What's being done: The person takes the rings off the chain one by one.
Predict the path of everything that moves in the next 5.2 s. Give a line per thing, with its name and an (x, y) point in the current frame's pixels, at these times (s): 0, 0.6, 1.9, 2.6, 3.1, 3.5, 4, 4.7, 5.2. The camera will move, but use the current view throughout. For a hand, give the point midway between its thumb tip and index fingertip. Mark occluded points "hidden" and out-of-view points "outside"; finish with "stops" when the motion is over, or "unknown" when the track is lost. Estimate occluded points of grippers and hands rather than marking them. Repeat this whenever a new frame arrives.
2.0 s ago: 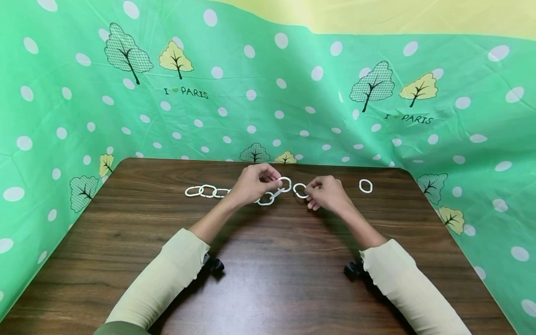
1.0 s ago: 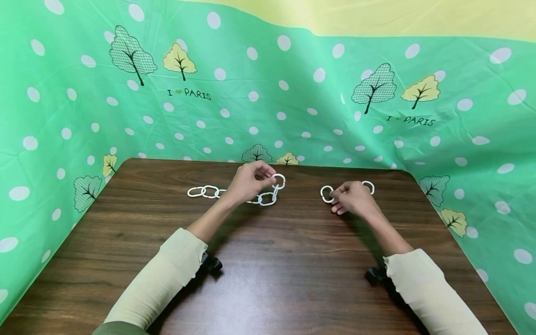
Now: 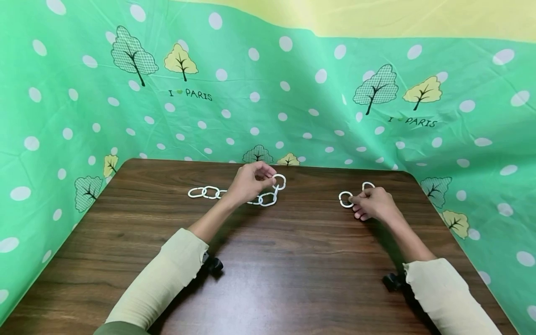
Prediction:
white plastic ring: (347, 199) (358, 202) (386, 203) (390, 201) (388, 196) (382, 193) stops
right hand: (361, 202) (374, 207) (404, 210) (407, 207) (402, 202) (399, 197) (387, 191) (358, 193) (339, 196)

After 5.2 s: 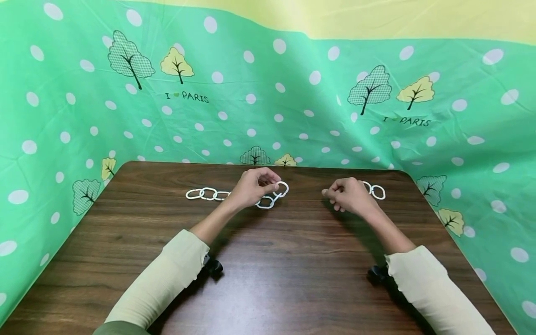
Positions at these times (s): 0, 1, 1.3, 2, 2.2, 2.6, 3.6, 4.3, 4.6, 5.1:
left hand: (288, 185) (287, 185) (287, 185) (287, 187) (284, 188) (285, 195) (285, 200) stops
right hand: (335, 196) (301, 189) (294, 188) (291, 187) (293, 187) (295, 187) (295, 185) (300, 188) (301, 191) (303, 193)

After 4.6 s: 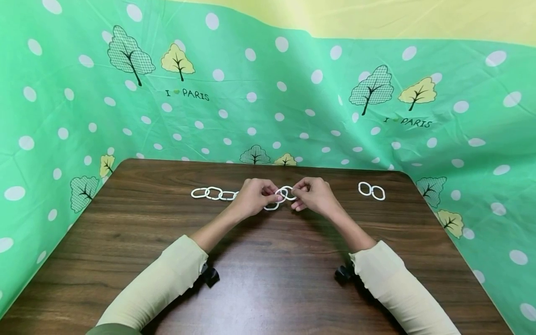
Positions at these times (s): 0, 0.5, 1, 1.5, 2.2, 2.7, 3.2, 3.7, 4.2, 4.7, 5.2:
white plastic ring: (289, 193) (290, 194) (293, 194) (302, 196) (325, 200) (339, 200) (350, 202) (362, 205) (369, 204) stops
right hand: (301, 191) (303, 193) (306, 194) (316, 197) (339, 198) (354, 201) (367, 204) (379, 212) (385, 213) (384, 213) (386, 207)

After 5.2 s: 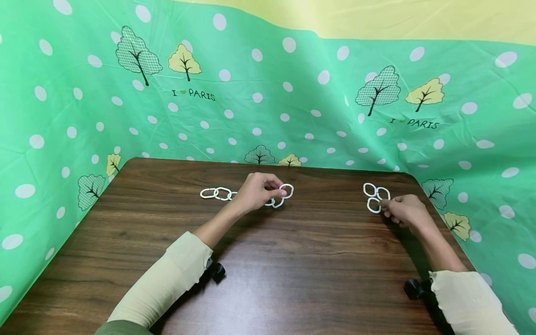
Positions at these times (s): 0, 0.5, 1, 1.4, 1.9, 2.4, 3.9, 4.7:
right hand: (391, 209) (384, 204) (374, 201) (365, 198) (350, 194) (335, 191) (312, 190) (300, 189)

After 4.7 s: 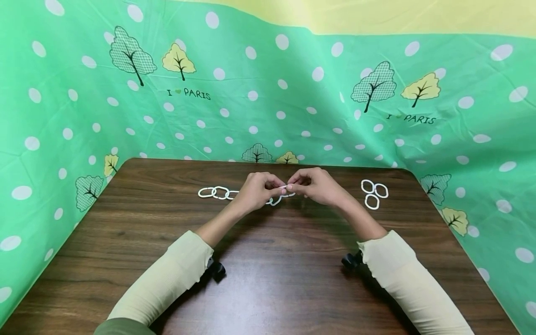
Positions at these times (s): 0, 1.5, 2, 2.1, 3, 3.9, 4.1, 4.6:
left hand: (295, 190) (287, 203) (287, 204) (288, 203) (290, 199) stops
right hand: (297, 187) (297, 186) (299, 186) (300, 186) (302, 189) (305, 190) (306, 191) (308, 194)

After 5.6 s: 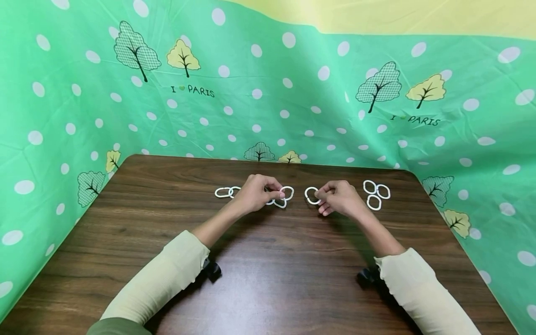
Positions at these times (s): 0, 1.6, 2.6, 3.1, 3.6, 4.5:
white plastic ring: (312, 195) (350, 194) (355, 193) (354, 193) hidden hidden
right hand: (324, 196) (363, 195) (370, 195) (365, 193) (352, 193) (326, 193)

